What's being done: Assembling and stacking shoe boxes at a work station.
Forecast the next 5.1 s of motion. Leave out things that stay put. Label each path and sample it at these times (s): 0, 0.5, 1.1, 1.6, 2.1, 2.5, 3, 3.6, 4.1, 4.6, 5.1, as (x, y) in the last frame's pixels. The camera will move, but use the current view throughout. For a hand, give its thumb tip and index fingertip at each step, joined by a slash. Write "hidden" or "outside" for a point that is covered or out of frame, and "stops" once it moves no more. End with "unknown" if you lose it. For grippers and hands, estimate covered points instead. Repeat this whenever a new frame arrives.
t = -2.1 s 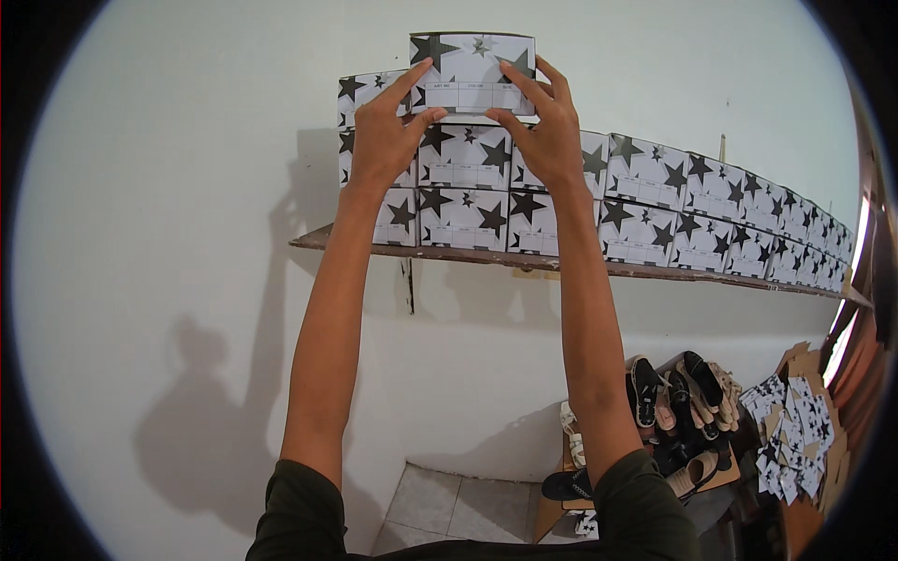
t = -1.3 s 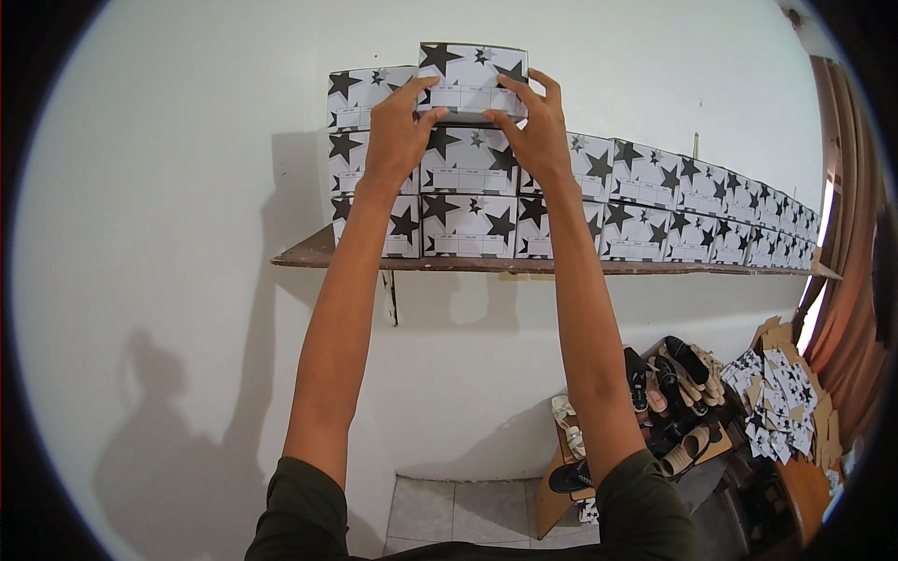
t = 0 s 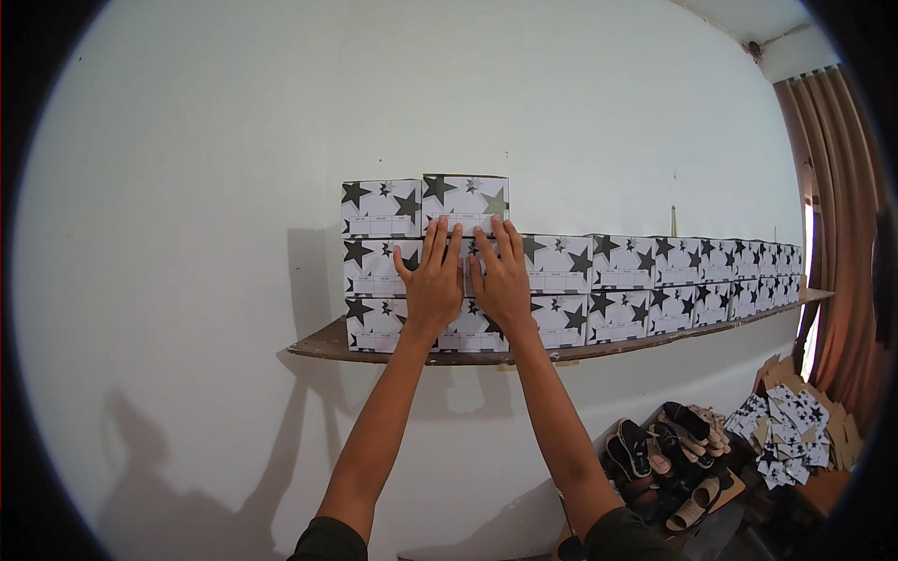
left hand: (457, 260)/(457, 228) (461, 262)/(456, 229) (461, 269)/(456, 233) (474, 343)/(462, 303) (613, 486)/(607, 452) (740, 534)/(737, 514) (791, 506)/(788, 493) (812, 451)/(807, 446) (818, 432)/(812, 430) (802, 432)/(795, 432) (794, 435)/(788, 434)
right hand: (475, 258)/(479, 229) (474, 263)/(477, 231) (478, 265)/(482, 234) (503, 334)/(524, 294) (652, 478)/(677, 444) (780, 542)/(796, 521) unknown

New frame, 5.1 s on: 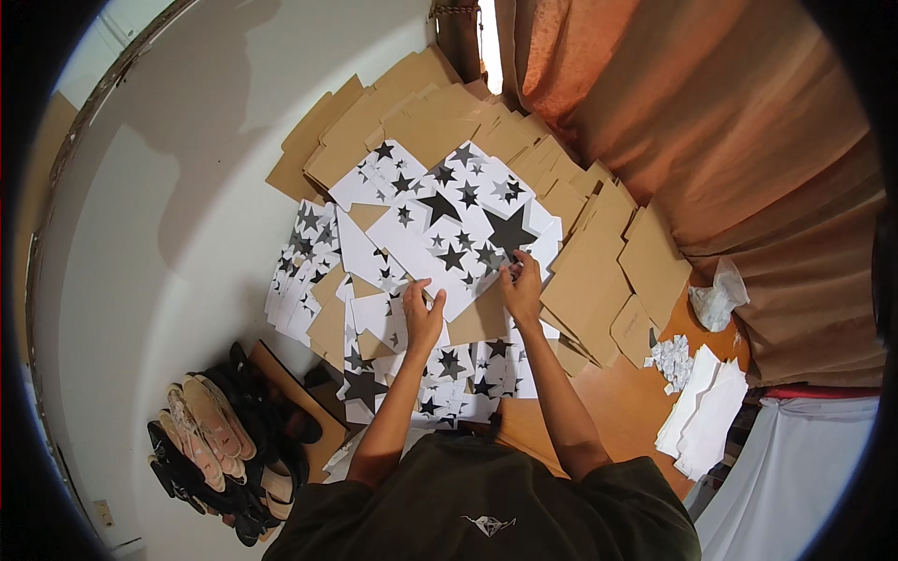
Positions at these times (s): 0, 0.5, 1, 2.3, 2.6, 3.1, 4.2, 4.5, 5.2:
white shoe box with black stars: (456, 229) (462, 225) (518, 244) (661, 456) (651, 442) (634, 443) (615, 433) stops
left hand: (443, 294)/(429, 282) (451, 294)/(422, 277) (442, 291)/(403, 284) (655, 461)/(650, 445) (627, 449)/(629, 440) (596, 459)/(613, 426) (606, 452)/(607, 424) (608, 447)/(606, 416) (597, 433)/(600, 413)
right hand: (502, 268)/(518, 252) (505, 254)/(519, 257) (583, 278)/(587, 275) (630, 495)/(655, 459) (646, 463)/(657, 440) (629, 441)/(659, 416) (607, 438)/(638, 404) (607, 441)/(634, 406) (603, 445)/(625, 409)

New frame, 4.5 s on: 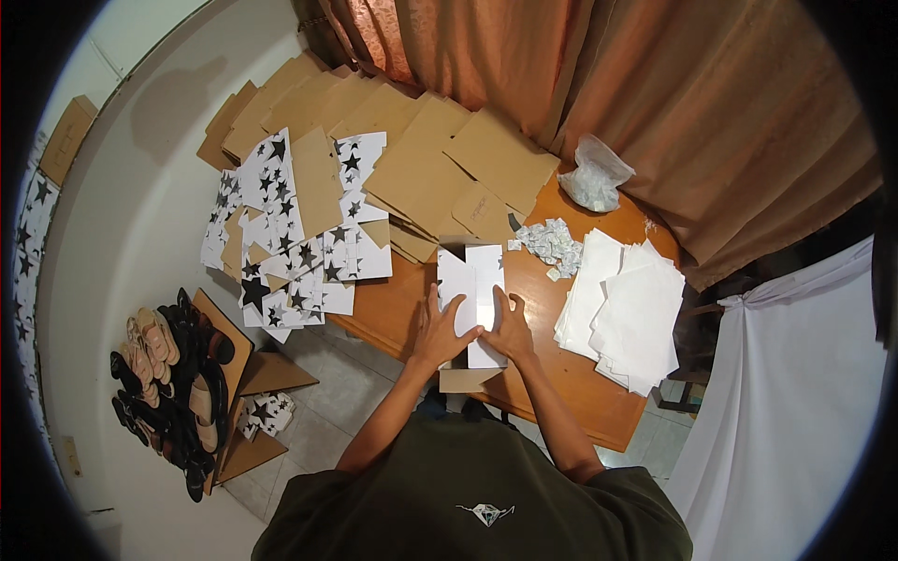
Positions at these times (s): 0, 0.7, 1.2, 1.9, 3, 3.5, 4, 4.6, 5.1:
white shoe box with black stars: (471, 309) (464, 305) (458, 302) (464, 289) (483, 297) (477, 300) stops
left hand: (476, 332)/(461, 294) (458, 315)/(454, 291) (453, 322)/(453, 290) (478, 320)/(463, 289) (438, 313)/(413, 282) (441, 311)/(424, 281) (413, 301)/(404, 270) (486, 311)/(489, 282) (485, 306)/(489, 286)
right hand: (479, 329)/(502, 287) (469, 330)/(487, 288) (480, 321)/(480, 281) (516, 292)/(515, 281) (539, 281)/(544, 279) (520, 311)/(530, 286) (528, 316)/(530, 291) (520, 314)/(528, 292) (496, 331)/(522, 293)

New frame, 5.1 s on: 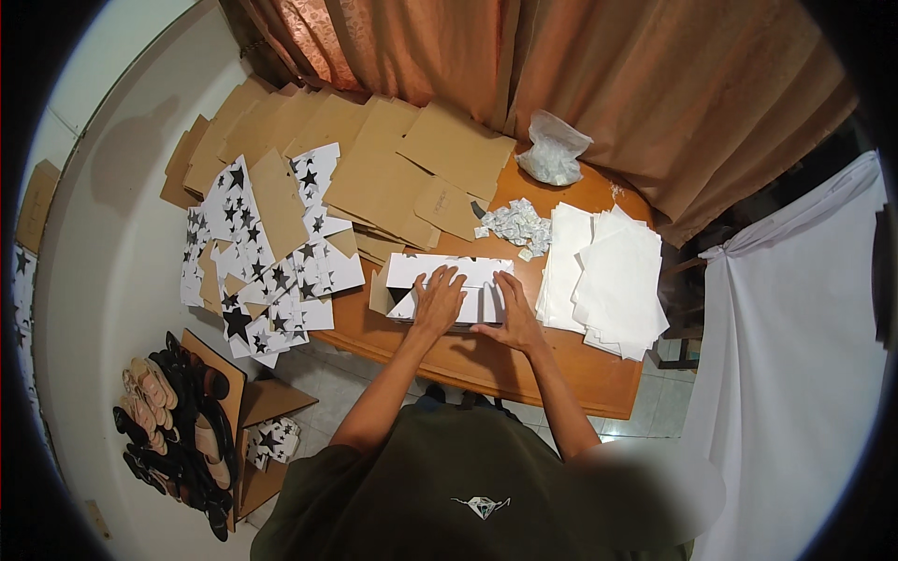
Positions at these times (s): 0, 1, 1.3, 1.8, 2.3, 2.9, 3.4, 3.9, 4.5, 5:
white shoe box with black stars: (449, 290) (451, 292) (454, 291) (449, 291) (451, 290) (451, 293) (453, 291) (459, 259) (461, 264) (458, 294)
left hand: (462, 297)/(463, 277) (469, 291)/(474, 276) (455, 292)/(453, 276) (411, 310)/(402, 283) (421, 319)/(418, 292) (429, 319)/(420, 294) (413, 300)/(385, 271) (410, 285)/(376, 254) (406, 305)/(389, 282) (415, 325)/(394, 302)
right hand: (476, 320)/(495, 278) (478, 327)/(482, 294) (478, 313)/(484, 296) (461, 296)/(472, 276) (434, 287)/(428, 271) (438, 292)/(430, 276) (501, 288)/(525, 270) (529, 263)/(542, 253) (519, 288)/(530, 275) (517, 309)/(519, 309)

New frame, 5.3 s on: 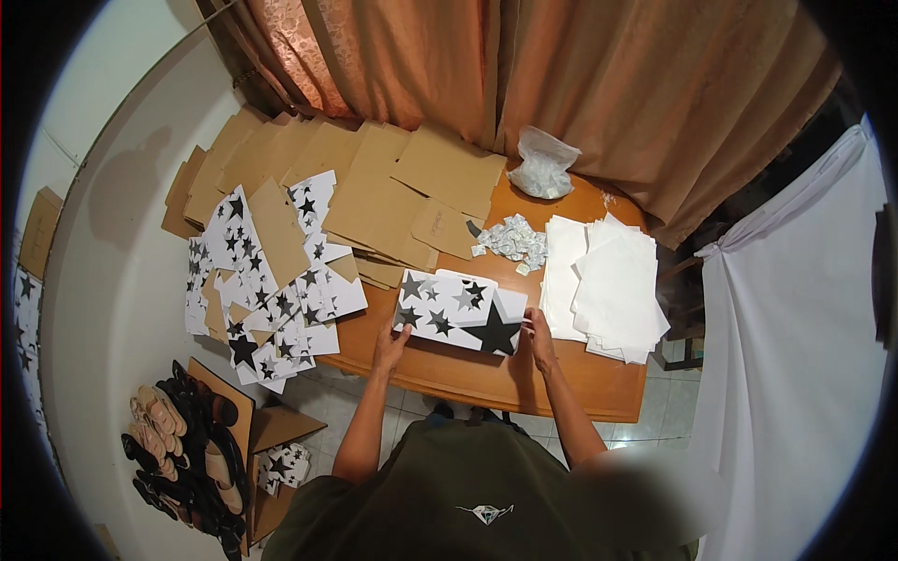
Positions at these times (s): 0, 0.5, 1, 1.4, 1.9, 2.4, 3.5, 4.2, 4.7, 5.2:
white shoe box with black stars: (460, 313) (458, 312) (483, 308) (475, 308) (464, 295) (463, 305) (463, 281) (463, 286) (458, 295) (456, 293)
left hand: (413, 325)/(404, 315) (451, 333)/(419, 330) (453, 319)/(449, 293) (429, 332)/(406, 323) (431, 324)/(399, 307) (421, 341)/(404, 302) (409, 261)/(402, 239) (401, 287)/(396, 272) (405, 322)/(401, 305) (403, 324)/(402, 304)
right hand: (533, 309)/(522, 314) (538, 299)/(514, 299) (515, 321)/(501, 316) (541, 290)/(541, 285) (517, 299)/(528, 278) (512, 330)/(530, 308) (511, 262)/(518, 244) (520, 283)/(524, 269) (515, 311)/(519, 294) (509, 314)/(514, 294)

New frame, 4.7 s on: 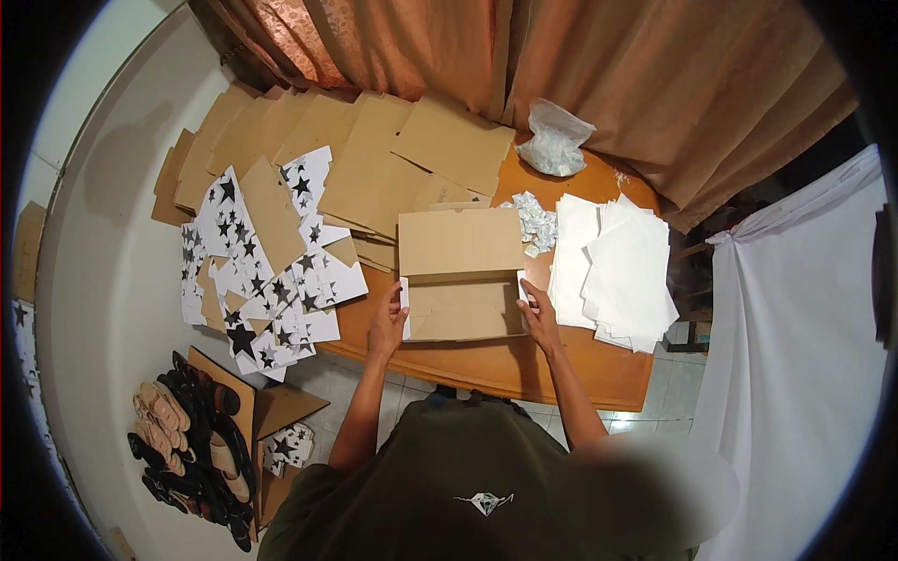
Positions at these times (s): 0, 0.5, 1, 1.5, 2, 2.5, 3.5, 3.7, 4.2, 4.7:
white tissue paper sheet: (629, 273) (629, 273) (629, 273) (629, 273) (629, 273) (629, 273) (616, 276) (628, 276) (635, 285) (542, 289)
left hand: (406, 308)/(401, 289) (405, 310)/(403, 290) (438, 336)/(443, 333) (438, 331)/(440, 328) (510, 312)/(513, 300) (587, 307)/(586, 293) (605, 307)/(605, 281) (613, 292)/(609, 262) (589, 243)/(570, 208) (473, 276)/(471, 265)
right hand: (522, 297)/(526, 278) (515, 299)/(521, 279) (491, 333)/(487, 329) (487, 330)/(484, 325) (569, 329)/(577, 318) (638, 333)/(642, 328) (644, 296)/(655, 288) (660, 294)/(659, 292) (678, 307)/(676, 301) (610, 308)/(605, 288)

